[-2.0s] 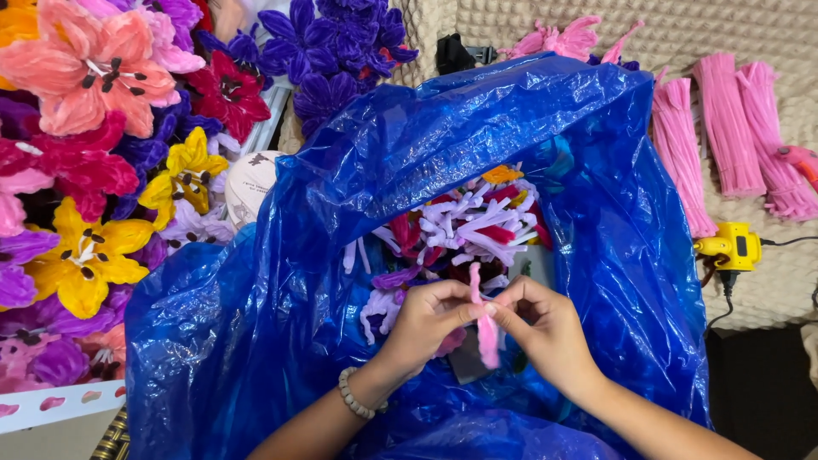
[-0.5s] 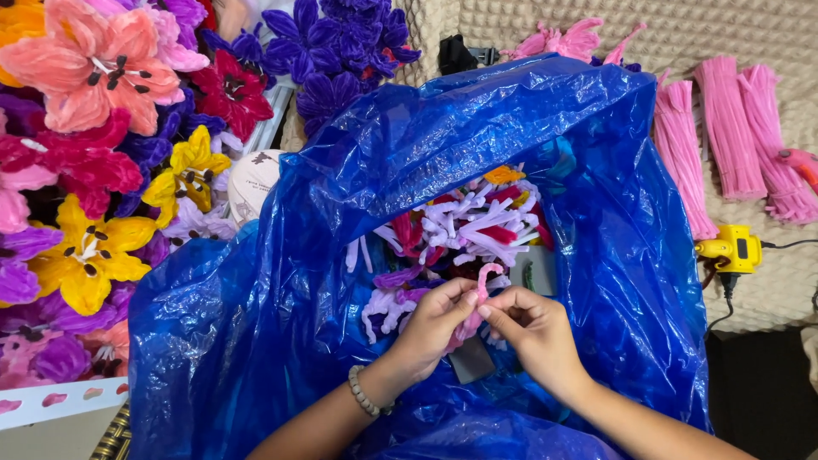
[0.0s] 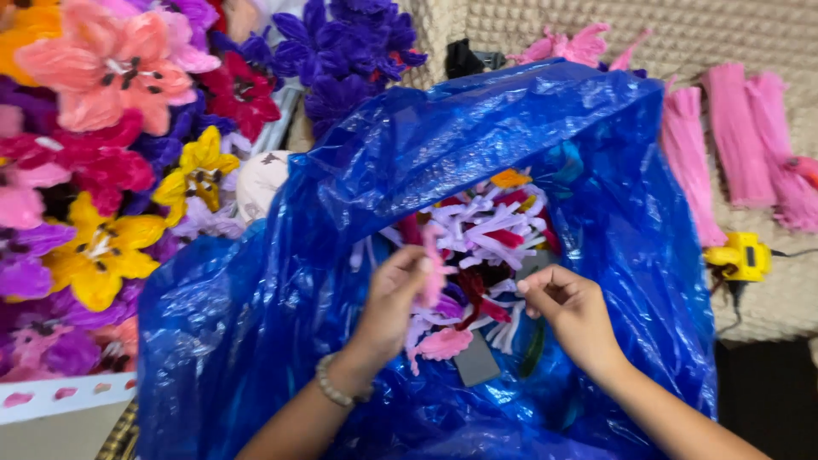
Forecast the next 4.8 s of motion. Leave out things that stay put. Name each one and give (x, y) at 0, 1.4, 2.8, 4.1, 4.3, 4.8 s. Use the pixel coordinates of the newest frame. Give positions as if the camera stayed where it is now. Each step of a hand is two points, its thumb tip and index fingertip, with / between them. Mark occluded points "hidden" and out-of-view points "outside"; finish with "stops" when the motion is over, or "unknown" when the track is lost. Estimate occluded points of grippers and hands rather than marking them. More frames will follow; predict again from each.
pink pipe-cleaner petal: (432, 271) (491, 325) (491, 331) (491, 322) (493, 319) (506, 297)
left hand: (429, 261)/(436, 260) (498, 307)/(503, 295) (491, 304)/(491, 311) (488, 302)/(482, 281) (486, 307)/(486, 280) (501, 313)/(494, 282)
right hand: (521, 287)/(520, 292) (503, 307)/(507, 311) (497, 308)/(503, 309) (492, 314)/(486, 297) (492, 313)/(486, 298) (501, 302)/(501, 297)

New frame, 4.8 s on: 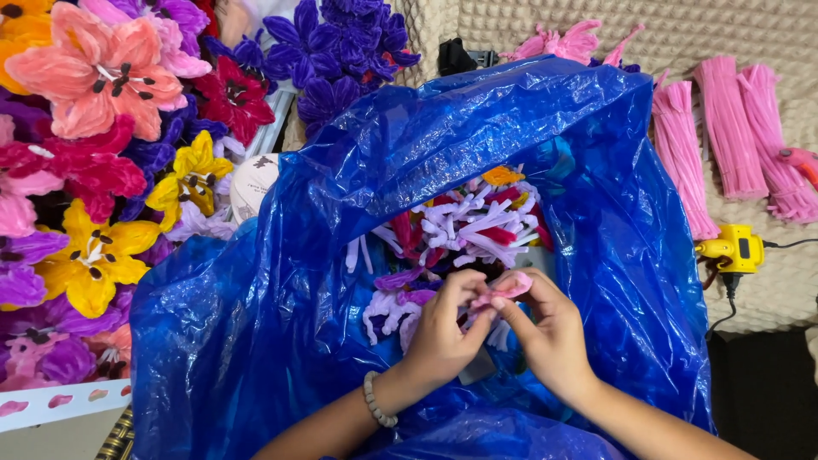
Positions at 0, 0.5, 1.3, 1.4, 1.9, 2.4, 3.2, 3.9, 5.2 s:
pink pipe-cleaner petal: (498, 294) (503, 294) (472, 291) (474, 301) (459, 290) (460, 296) (468, 305) (458, 310) (467, 321)
left hand: (494, 310)/(487, 280) (492, 315)/(500, 313) (463, 289)/(467, 280) (472, 299)/(476, 287) (488, 306)/(500, 278) (480, 296)/(495, 296) (463, 288)/(488, 263) (484, 314)/(473, 346) (473, 304)/(452, 329)
right hand: (493, 299)/(493, 294) (496, 300)/(492, 306) (518, 285)/(517, 257) (497, 316)/(487, 306) (476, 320)/(477, 355) (463, 324)/(466, 358) (471, 317)/(473, 348) (470, 333)/(473, 362) (475, 339)/(482, 368)

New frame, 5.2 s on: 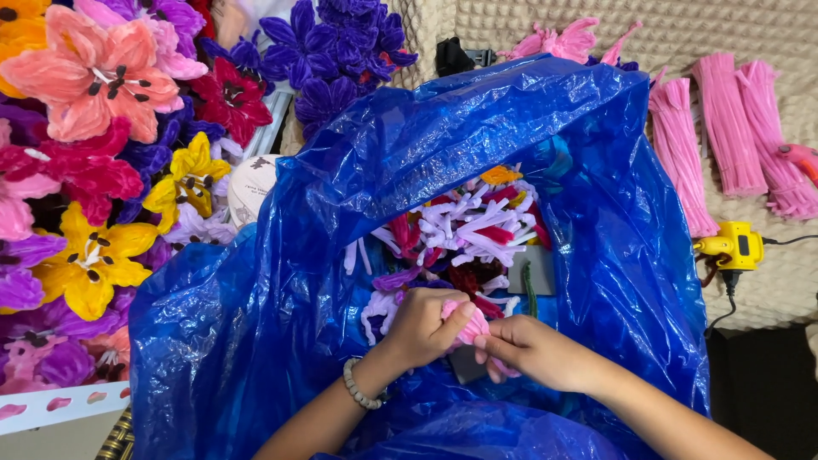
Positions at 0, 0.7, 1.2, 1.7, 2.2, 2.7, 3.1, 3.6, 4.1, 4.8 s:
pink pipe-cleaner petal: (467, 321) (465, 313) (456, 301) (441, 306) (428, 291) (420, 289) (422, 296) (438, 289) (461, 301) (466, 303)
left hand: (472, 304)/(452, 329) (461, 293)/(439, 319) (464, 301)/(458, 316) (478, 307)/(462, 337) (466, 293)/(455, 321) (459, 287)/(455, 319) (457, 287)/(457, 315) (458, 281)/(458, 310) (470, 293)/(456, 326) (477, 298)/(479, 310)
right hand: (474, 338)/(481, 368) (475, 327)/(501, 364) (489, 315)/(487, 340) (484, 333)/(484, 349) (489, 320)/(524, 326) (486, 327)/(508, 329) (501, 313)/(503, 322) (494, 312)/(495, 291) (488, 315)/(505, 325) (498, 313)/(485, 293)

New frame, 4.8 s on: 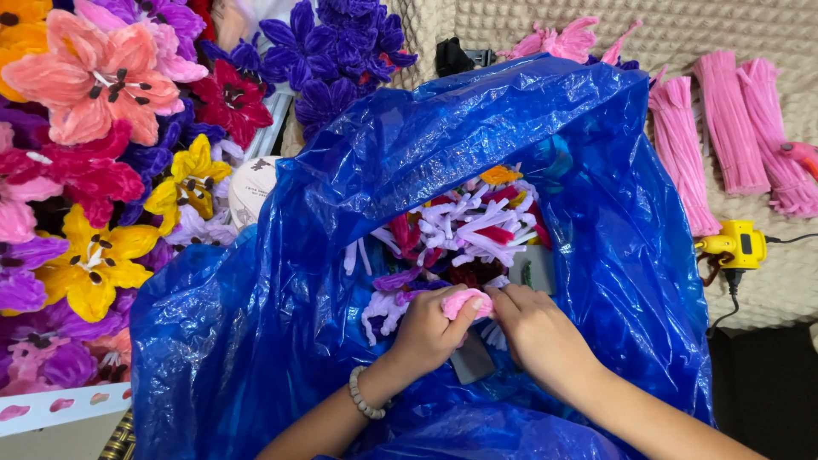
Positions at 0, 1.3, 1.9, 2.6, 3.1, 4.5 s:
pink pipe-cleaner petal: (467, 304) (464, 306) (463, 299) (475, 301) (487, 310) (470, 299)
left hand: (478, 298)/(480, 311) (475, 300)/(472, 328) (478, 307)/(484, 295) (445, 270)/(469, 270) (490, 330)/(497, 300) (447, 279)/(454, 264)
right hand: (499, 314)/(486, 293) (477, 327)/(485, 349) (489, 313)/(481, 329) (500, 322)/(491, 313) (496, 326)/(514, 333) (498, 313)/(502, 329)

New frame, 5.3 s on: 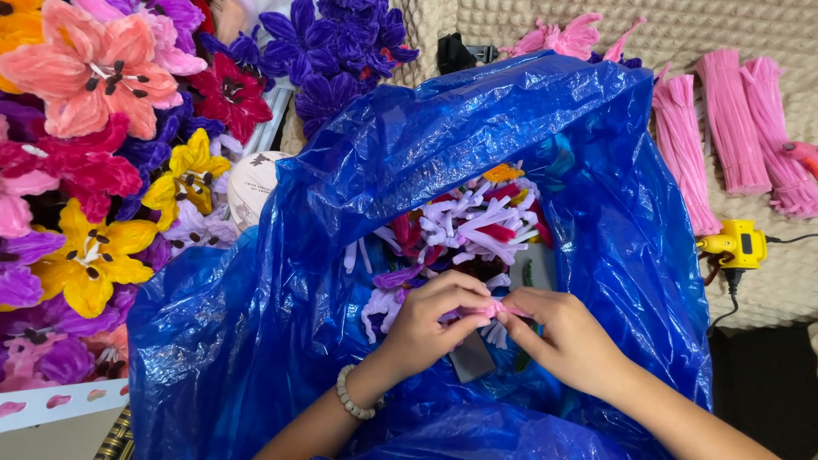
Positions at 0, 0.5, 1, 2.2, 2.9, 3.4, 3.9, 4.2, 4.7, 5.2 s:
left hand: (489, 316)/(493, 307) (488, 323)/(493, 316) (477, 304)/(478, 286) (485, 307)/(485, 311) (477, 306)/(476, 304) (485, 314)/(479, 299) (473, 300)/(467, 296) (477, 306)/(475, 296) (480, 305)/(483, 289) (482, 303)/(488, 293)
right hand: (497, 318)/(501, 329) (496, 319)/(492, 329) (489, 310)/(478, 296) (484, 313)/(483, 320) (489, 310)/(481, 311) (491, 308)/(480, 302) (479, 320)/(467, 295) (487, 318)/(475, 300) (491, 311)/(483, 297) (486, 310)/(487, 299)

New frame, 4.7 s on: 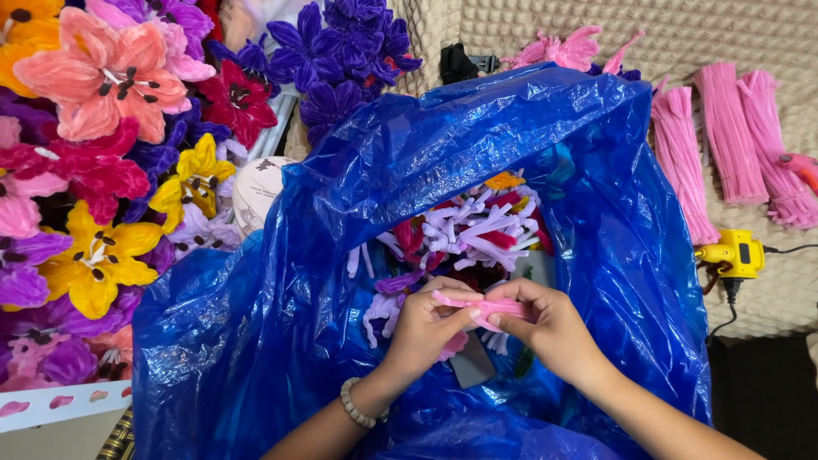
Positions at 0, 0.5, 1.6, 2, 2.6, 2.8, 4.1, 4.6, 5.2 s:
pink pipe-cleaner petal: (486, 309) (494, 308) (519, 288) (518, 286) (514, 286) (512, 288) (487, 292) (485, 294) (474, 283)
left hand: (480, 311)/(483, 295) (483, 309)/(488, 299) (505, 286)/(514, 274) (502, 287)/(513, 272) (504, 292)/(510, 275) (502, 292)/(507, 276) (471, 283)/(471, 257) (482, 279)/(500, 262) (473, 284)/(483, 304)
right hand: (491, 317)/(483, 303) (487, 316)/(487, 305) (521, 290)/(518, 280) (517, 287)/(516, 281) (510, 293)/(512, 284) (507, 298)/(510, 286) (503, 299)/(507, 322) (484, 318)/(489, 328) (487, 316)/(486, 306)

